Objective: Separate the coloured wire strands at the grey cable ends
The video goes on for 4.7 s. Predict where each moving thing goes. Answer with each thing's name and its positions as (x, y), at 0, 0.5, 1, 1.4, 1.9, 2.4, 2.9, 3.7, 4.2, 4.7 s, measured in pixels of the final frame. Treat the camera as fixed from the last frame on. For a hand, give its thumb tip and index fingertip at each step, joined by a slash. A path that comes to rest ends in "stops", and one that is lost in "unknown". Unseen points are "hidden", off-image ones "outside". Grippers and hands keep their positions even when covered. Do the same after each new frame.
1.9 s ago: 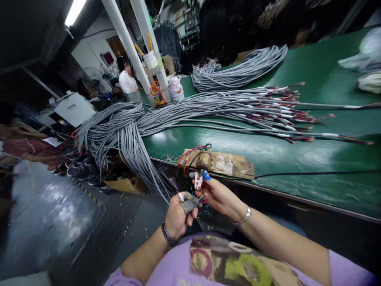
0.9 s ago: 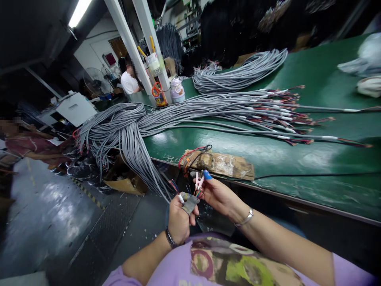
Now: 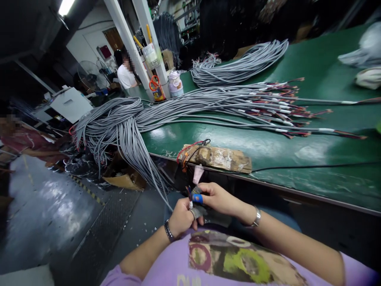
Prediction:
grey cable with coloured wire strands: (190, 203) (187, 204) (176, 201) (177, 201) (176, 202) (176, 203) (178, 203) (179, 204) (174, 201) (178, 189)
left hand: (207, 207)/(202, 217) (203, 203)/(199, 209) (188, 194)/(189, 201) (190, 195)/(190, 202) (189, 196)/(189, 204) (190, 196)/(190, 204) (191, 198)/(191, 208) (194, 199)/(193, 210) (190, 198)/(188, 204) (195, 188)/(194, 194)
right hand: (193, 198)/(196, 202) (193, 200)/(199, 202) (192, 193)/(196, 198) (192, 192)/(197, 197) (193, 193)/(195, 197) (195, 191)/(194, 192) (195, 190)/(198, 186) (191, 195)/(198, 191) (205, 175)/(204, 181) (203, 166)/(195, 177)

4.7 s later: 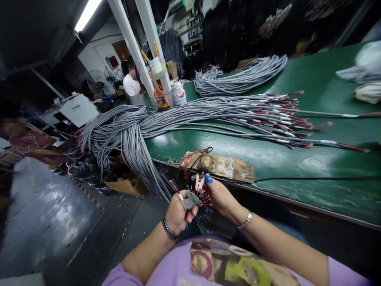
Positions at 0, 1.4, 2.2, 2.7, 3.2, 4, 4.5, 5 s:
grey cable with coloured wire strands: (180, 196) (184, 200) (183, 201) (179, 205) (181, 199) (179, 201) (181, 200) (178, 206)
left hand: (197, 196)/(196, 202) (198, 197)/(198, 203) (196, 197)/(196, 203) (191, 201)/(192, 207) (193, 193)/(193, 201) (190, 196)/(191, 203) (192, 193)/(192, 200) (189, 200)/(189, 205)

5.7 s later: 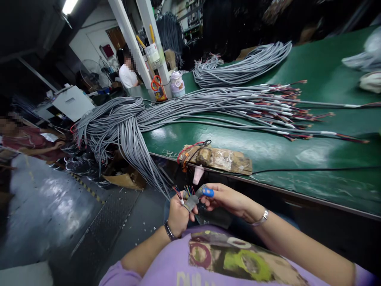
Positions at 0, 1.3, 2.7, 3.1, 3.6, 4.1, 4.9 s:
grey cable with coloured wire strands: (182, 201) (177, 191) (176, 200) (175, 201) (174, 199) (178, 192) (176, 200)
left hand: (196, 195)/(194, 203) (190, 187)/(192, 194) (188, 194)/(189, 202) (186, 194)/(187, 202) (186, 195)/(186, 199) (190, 186)/(191, 191) (189, 194)/(190, 199)
right hand: (202, 191)/(202, 196) (202, 169)/(194, 176) (198, 189)/(197, 192) (194, 196)/(197, 199) (206, 179)/(201, 187) (204, 169)/(195, 178) (206, 169)/(199, 176)

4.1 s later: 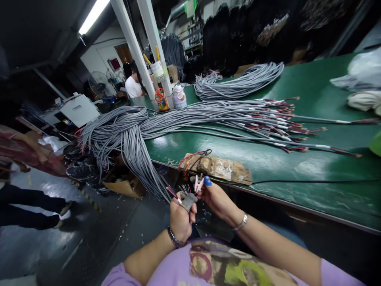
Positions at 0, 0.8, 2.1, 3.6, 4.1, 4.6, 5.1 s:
grey cable with coloured wire strands: (179, 200) (177, 208) (177, 209) (180, 204) (187, 217) (179, 212) (177, 210)
left hand: (192, 194)/(192, 200) (190, 202)/(191, 208) (189, 203)/(190, 208) (192, 198)/(193, 205) (203, 212)/(199, 220) (192, 205)/(193, 214) (189, 203)/(190, 210)
right hand: (205, 177)/(196, 186) (207, 178)/(200, 184) (207, 178)/(200, 185) (206, 182)/(200, 188) (196, 208)/(198, 209) (199, 198)/(200, 203) (209, 183)/(206, 191)

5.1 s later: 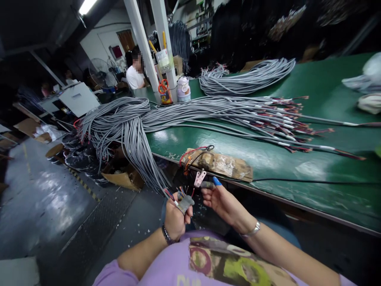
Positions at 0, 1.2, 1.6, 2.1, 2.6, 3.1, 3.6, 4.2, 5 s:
grey cable with coloured wire strands: (176, 203) (179, 201) (181, 195) (180, 199) (183, 212) (185, 216) (183, 220) (181, 213) (179, 197)
left hand: (189, 196)/(189, 203) (192, 194)/(192, 202) (193, 187)/(193, 196) (193, 192)/(191, 201) (198, 207)/(193, 213) (201, 212)/(196, 219) (198, 215)/(196, 223) (195, 207)/(193, 216) (191, 194)/(192, 200)
right hand: (210, 178)/(206, 186) (203, 173)/(198, 178) (204, 173)/(198, 179) (207, 175)/(199, 183) (193, 203)/(197, 204) (198, 210)/(199, 209) (205, 208)/(203, 207) (198, 209)/(199, 210) (207, 173)/(201, 182)

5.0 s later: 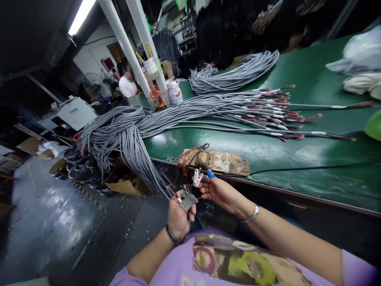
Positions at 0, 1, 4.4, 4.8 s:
grey cable with coloured wire strands: (179, 199) (183, 198) (203, 216) (191, 220)
left hand: (191, 195)/(193, 201) (195, 193)/(195, 199) (213, 223)/(212, 227) (204, 217)/(203, 220)
right hand: (204, 172)/(200, 182) (201, 168)/(194, 174) (207, 215)/(206, 212) (196, 213)/(200, 213)

